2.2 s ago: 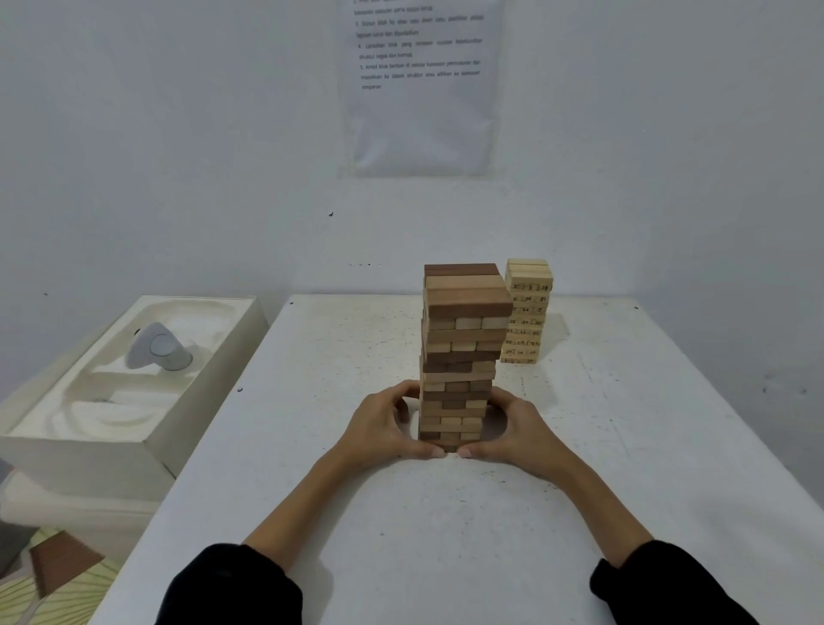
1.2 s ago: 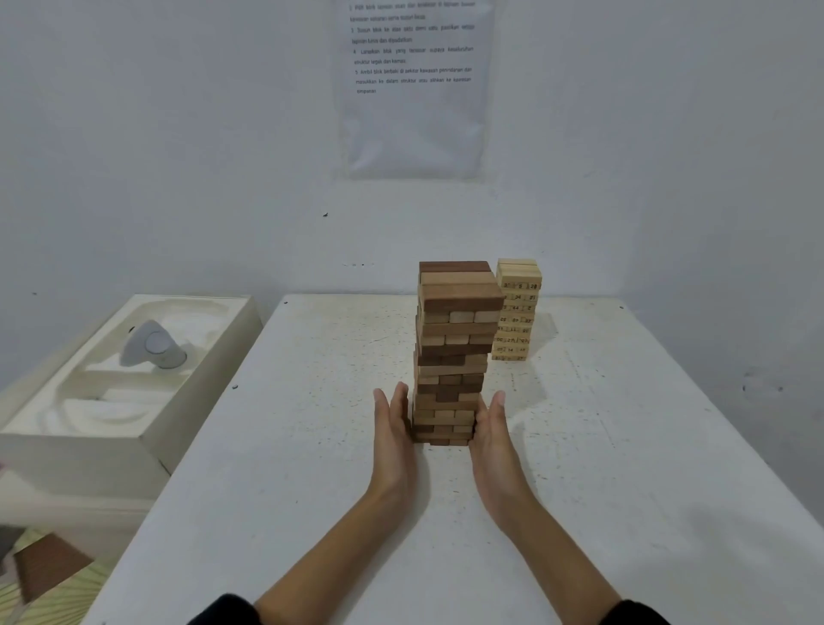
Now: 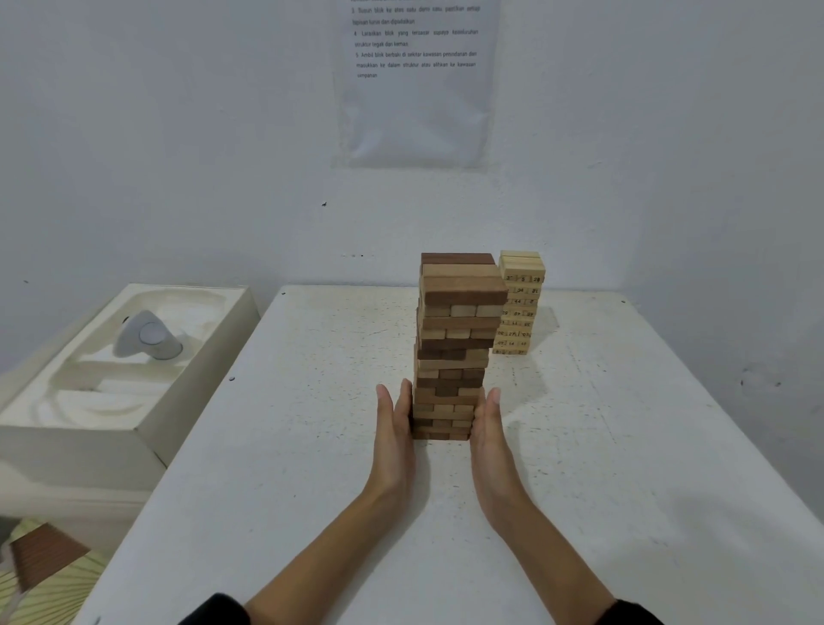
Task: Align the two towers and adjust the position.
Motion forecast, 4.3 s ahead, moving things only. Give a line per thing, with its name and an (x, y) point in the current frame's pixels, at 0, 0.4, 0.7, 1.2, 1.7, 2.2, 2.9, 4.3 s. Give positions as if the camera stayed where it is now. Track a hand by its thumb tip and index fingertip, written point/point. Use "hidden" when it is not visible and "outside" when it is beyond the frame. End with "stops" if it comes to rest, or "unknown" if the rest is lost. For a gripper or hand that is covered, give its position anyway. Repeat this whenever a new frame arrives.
left hand: (392, 382)/(427, 373) (393, 382)/(428, 373) (393, 385)/(429, 373) (391, 379)/(424, 369) (400, 377)/(422, 368) (389, 374)/(417, 355) (382, 370)/(406, 344) (389, 349)/(410, 316)
right hand: (491, 391)/(463, 370) (490, 391)/(461, 372) (487, 387)/(447, 373) (487, 380)/(446, 367) (487, 379)/(453, 365) (495, 366)/(466, 342) (502, 353)/(475, 333) (519, 337)/(488, 304)

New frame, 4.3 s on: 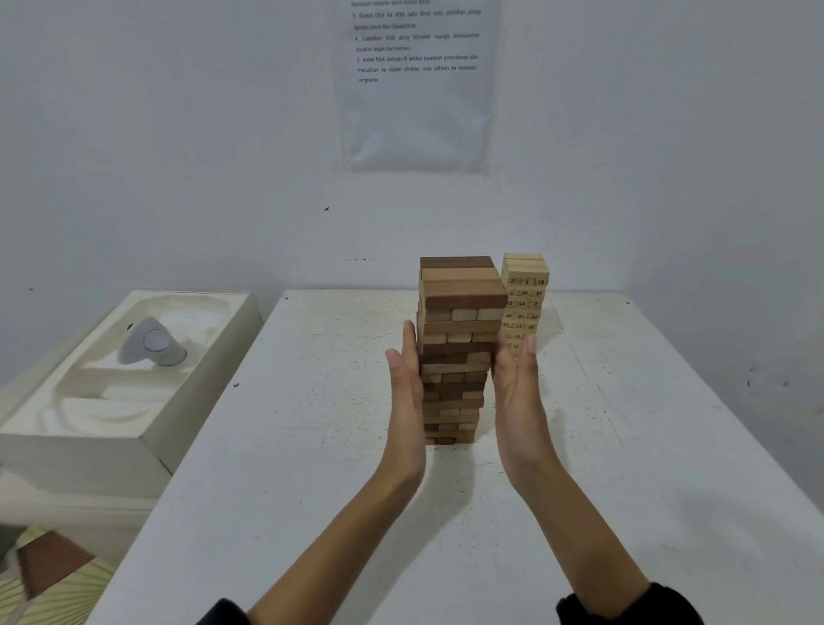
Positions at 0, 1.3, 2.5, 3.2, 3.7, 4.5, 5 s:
left hand: (394, 354)/(414, 321) (442, 389)/(432, 331) (443, 394)/(436, 334) (452, 350)/(432, 294) (444, 346)/(429, 296) (447, 323)/(431, 270) (455, 316)/(434, 254)
right hand: (525, 341)/(493, 308) (467, 384)/(467, 323) (468, 380)/(467, 321) (465, 356)/(470, 294) (459, 354)/(473, 294) (468, 325)/(476, 268) (473, 302)/(482, 247)

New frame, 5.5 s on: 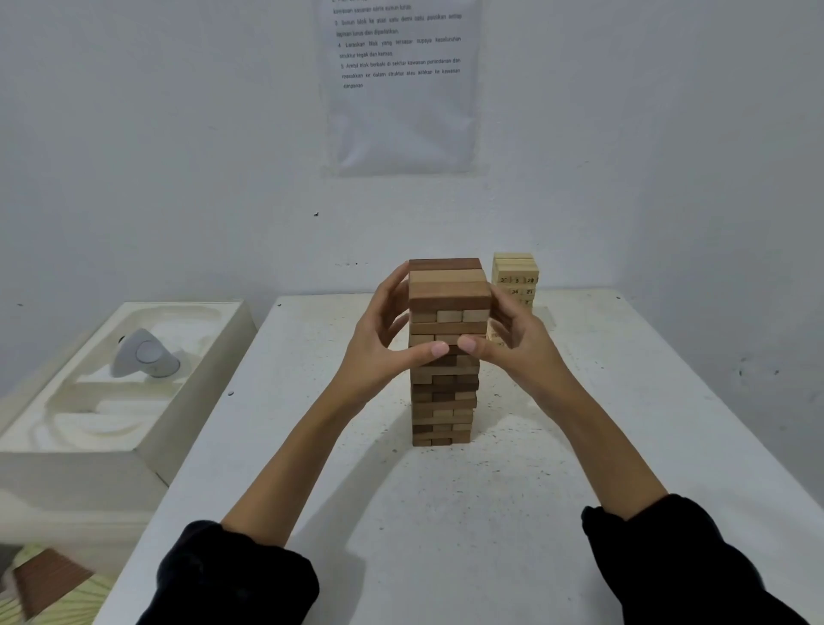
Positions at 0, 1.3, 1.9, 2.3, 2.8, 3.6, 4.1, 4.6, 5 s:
tall brown wooden block tower: (445, 356) (446, 354) (444, 354) (444, 353) (444, 354) (443, 329) (443, 311) (443, 298) (443, 287)
left hand: (452, 345)/(414, 267) (414, 398)/(453, 386) (431, 452)/(413, 390) (439, 449)/(424, 391) (443, 446)/(428, 392) (440, 415)/(434, 369) (437, 393)/(430, 353) (439, 373)/(422, 336) (437, 361)/(425, 325)
right hand: (455, 341)/(462, 278) (446, 423)/(453, 381) (452, 442)/(466, 388) (447, 446)/(465, 389) (446, 444)/(463, 390) (446, 412)/(464, 362) (442, 388)/(460, 344) (440, 372)/(458, 331) (441, 359)/(456, 319)

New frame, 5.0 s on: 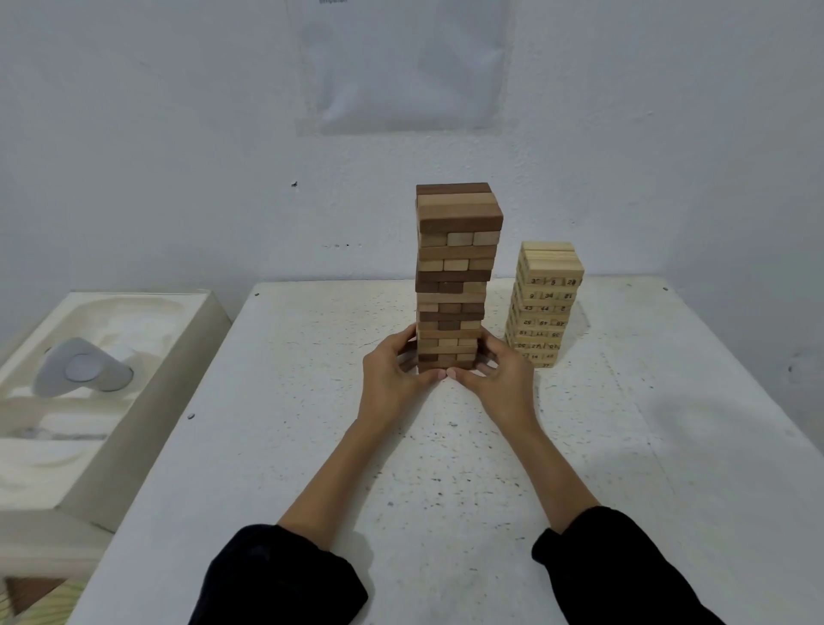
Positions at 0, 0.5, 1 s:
left hand: (445, 375)/(430, 329) (447, 371)/(435, 328) (441, 383)/(433, 310)

